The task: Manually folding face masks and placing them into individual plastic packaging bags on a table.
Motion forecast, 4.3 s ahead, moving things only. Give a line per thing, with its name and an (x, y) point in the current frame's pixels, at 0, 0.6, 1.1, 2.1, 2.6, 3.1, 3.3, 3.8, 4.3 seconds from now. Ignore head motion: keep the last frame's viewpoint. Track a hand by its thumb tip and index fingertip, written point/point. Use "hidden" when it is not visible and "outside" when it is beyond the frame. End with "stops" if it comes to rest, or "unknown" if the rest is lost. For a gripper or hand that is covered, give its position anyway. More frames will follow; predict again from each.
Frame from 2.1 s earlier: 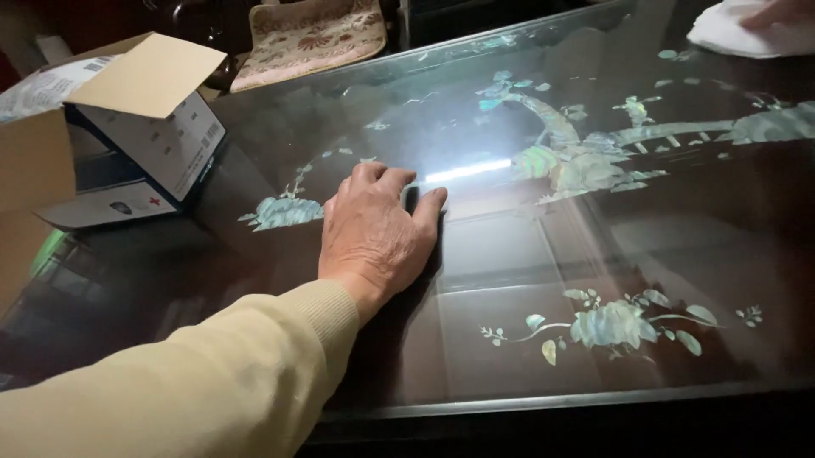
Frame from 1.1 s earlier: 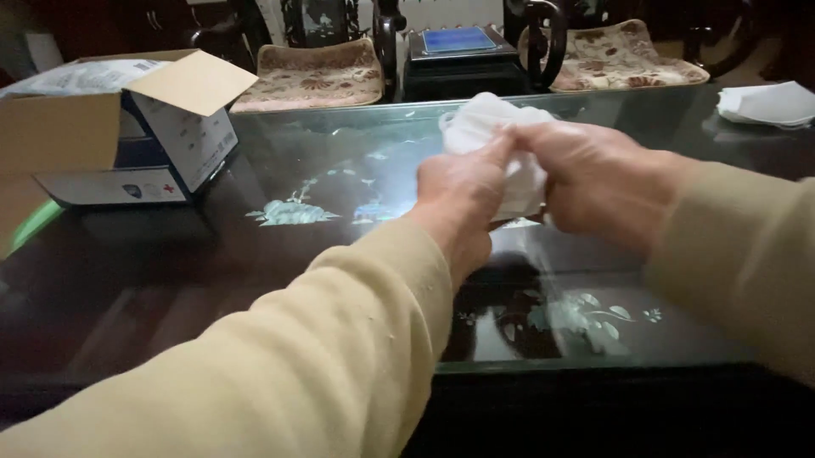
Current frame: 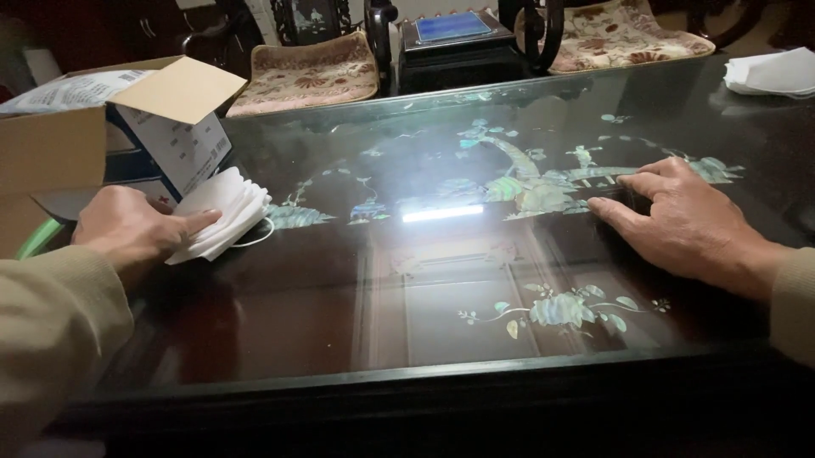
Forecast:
white face mask: hidden (443, 136) (496, 184) (471, 188) (460, 195) (458, 190) (442, 180) (497, 207) (500, 213)
blue and white plastic mask bag: hidden hidden hidden hidden hidden hidden (566, 120) (521, 170) (539, 202)
left hand: (221, 215)/(167, 234) (393, 114)/(389, 108) (479, 186)/(484, 193) (456, 196)/(446, 184) (449, 178)/(434, 193) (451, 178)/(441, 186) (436, 179)/(438, 167) (484, 204)/(481, 194) (474, 197)/(475, 191)
right hand: (590, 201)/(617, 186) (566, 70)/(524, 129) (501, 183)/(501, 186) (555, 143)/(572, 155) unknown

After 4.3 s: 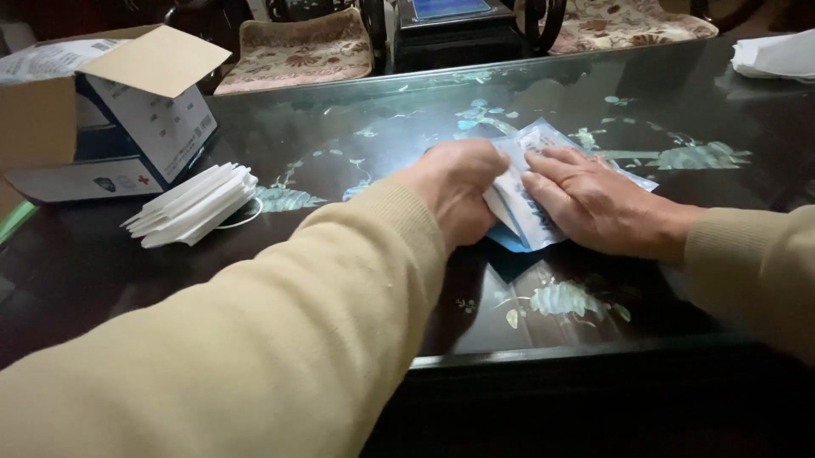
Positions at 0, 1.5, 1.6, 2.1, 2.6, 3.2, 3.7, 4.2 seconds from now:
blue and white plastic mask bag: (541, 186) (604, 164) (646, 161) (681, 160) (680, 160) (677, 160) (684, 133) (684, 133)
white face mask: hidden hidden hidden hidden (163, 182) (450, 145) (465, 131) (476, 130)
left hand: (472, 180)/(473, 174) (442, 176)/(433, 168) (442, 176)/(434, 169) (177, 153)/(173, 181) (183, 206)/(136, 190) (434, 172)/(428, 172) (445, 154)/(444, 165) (468, 170)/(468, 174)
right hand: (524, 177)/(510, 156) (584, 176)/(586, 194) (630, 170)/(639, 192) (665, 168)/(667, 150) (666, 171)/(666, 153) (661, 165)/(678, 135) (483, 170)/(484, 164) (489, 173)/(493, 169)

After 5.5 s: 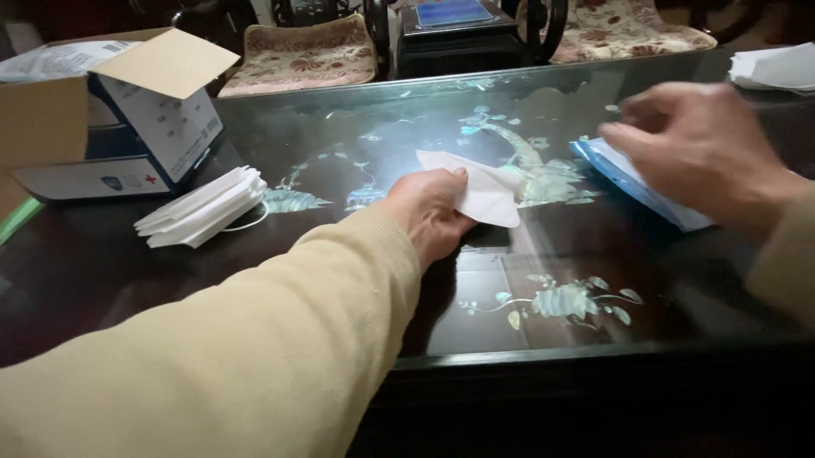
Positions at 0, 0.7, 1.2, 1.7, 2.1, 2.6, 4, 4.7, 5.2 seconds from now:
blue and white plastic mask bag: (643, 182) (587, 169) (555, 205) (586, 202) (584, 204) (581, 202) (663, 178) (711, 143) (711, 143)
white face mask: (476, 187) (535, 205) (505, 217) hidden hidden hidden hidden hidden hidden
white face mask: hidden hidden hidden hidden hidden hidden (176, 198) (439, 124) (482, 165)
left hand: (461, 170)/(455, 174) (525, 188)/(527, 185) (488, 190)/(499, 179) (467, 227)/(483, 223) (481, 240)/(486, 234) (510, 193)/(508, 190) (187, 216)/(128, 196) (410, 134)/(409, 145) (477, 187)/(483, 193)
right hand: (588, 142)/(615, 117) (588, 161)/(589, 189) (540, 166)/(556, 209) (567, 191)/(549, 171) (566, 194)/(546, 176) (557, 200)/(543, 178) (640, 202)/(666, 166) (602, 93)/(590, 109) (495, 179)/(494, 186)

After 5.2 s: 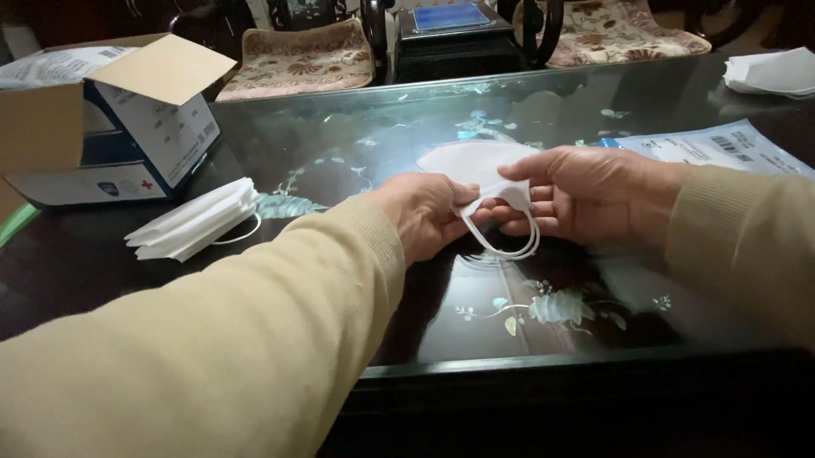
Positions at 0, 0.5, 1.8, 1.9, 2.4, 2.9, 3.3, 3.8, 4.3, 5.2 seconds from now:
blue and white plastic mask bag: (700, 151) (700, 151) (700, 151) (700, 151) (639, 165) (592, 177) (581, 208) (582, 209) (584, 210) (687, 179)
white face mask: (481, 169) (480, 154) (482, 194) (482, 198) (531, 183) (546, 197) (531, 221) hidden hidden hidden
left hand: (477, 191)/(483, 197) (484, 190)/(475, 192) (430, 146)/(470, 170) (441, 156)/(468, 172) (520, 167)/(522, 167) (540, 193)/(525, 183) (537, 183)/(549, 182) (457, 230)/(479, 243) (522, 190)/(502, 190) (417, 187)/(419, 176)
right hand: (495, 183)/(494, 191) (478, 186)/(481, 194) (530, 149)/(544, 157) (577, 133)/(590, 131) (624, 188)/(628, 189) (572, 170)/(576, 191) (565, 187)/(563, 169) (570, 188)/(565, 163) (548, 205)/(534, 184) (679, 175)/(683, 157)

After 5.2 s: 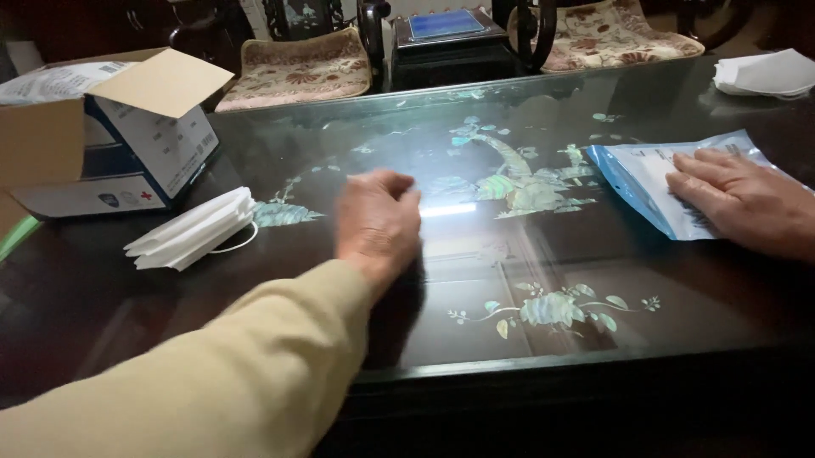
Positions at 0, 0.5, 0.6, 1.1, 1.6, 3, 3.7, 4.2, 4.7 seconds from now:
stack of white face masks: (191, 230) (176, 229) (185, 229) (152, 245) stops
blue and white plastic mask bag: (678, 182) (678, 183) (677, 181) (680, 182) (673, 182) (680, 155) stops
white face mask: hidden hidden hidden (138, 237) (112, 194) (451, 158) (454, 155) (461, 158) (455, 184)
left hand: (412, 195)/(414, 183) (198, 226)/(202, 240) (165, 206)/(174, 219) (146, 255)/(103, 263) (90, 227)/(84, 210) (424, 168)/(426, 177) (453, 197)/(454, 195) (447, 189)/(437, 184) (431, 147)/(448, 171)
right hand: (670, 178)/(674, 159) (667, 179)/(677, 160) (665, 178)/(675, 160) (664, 177)/(678, 158) (663, 177)/(675, 158) (475, 167)/(472, 170) (480, 182)/(479, 181) (490, 165)/(475, 174) (471, 177)/(481, 168)

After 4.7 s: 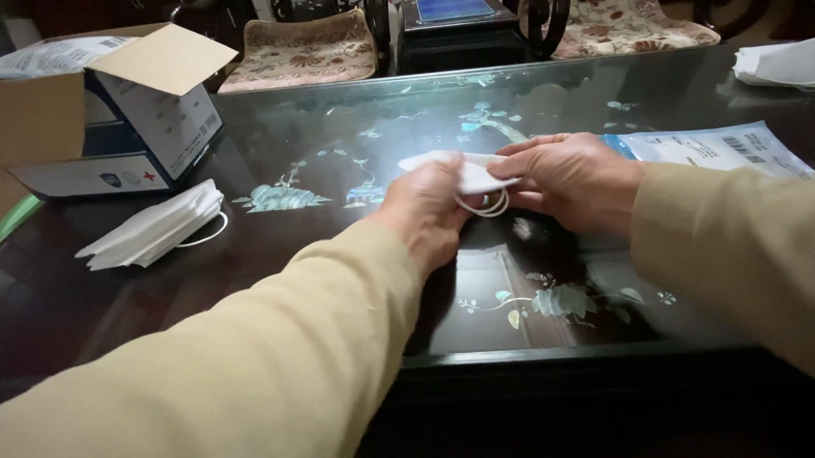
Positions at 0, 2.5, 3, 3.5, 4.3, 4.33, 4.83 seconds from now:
blue and white plastic mask bag: (703, 150) (573, 205) (576, 203) (599, 193) (691, 169) stops
left hand: (443, 132)/(458, 159) (509, 170)/(497, 208) (471, 209)/(472, 218) (452, 188)/(445, 180) (278, 161)/(273, 156) (238, 165)/(232, 159) (142, 237)/(115, 241)
right hand: (484, 164)/(493, 156) (582, 178)/(576, 158) (565, 199)/(543, 175) (604, 190)/(593, 162) (702, 156)/(700, 144) stops

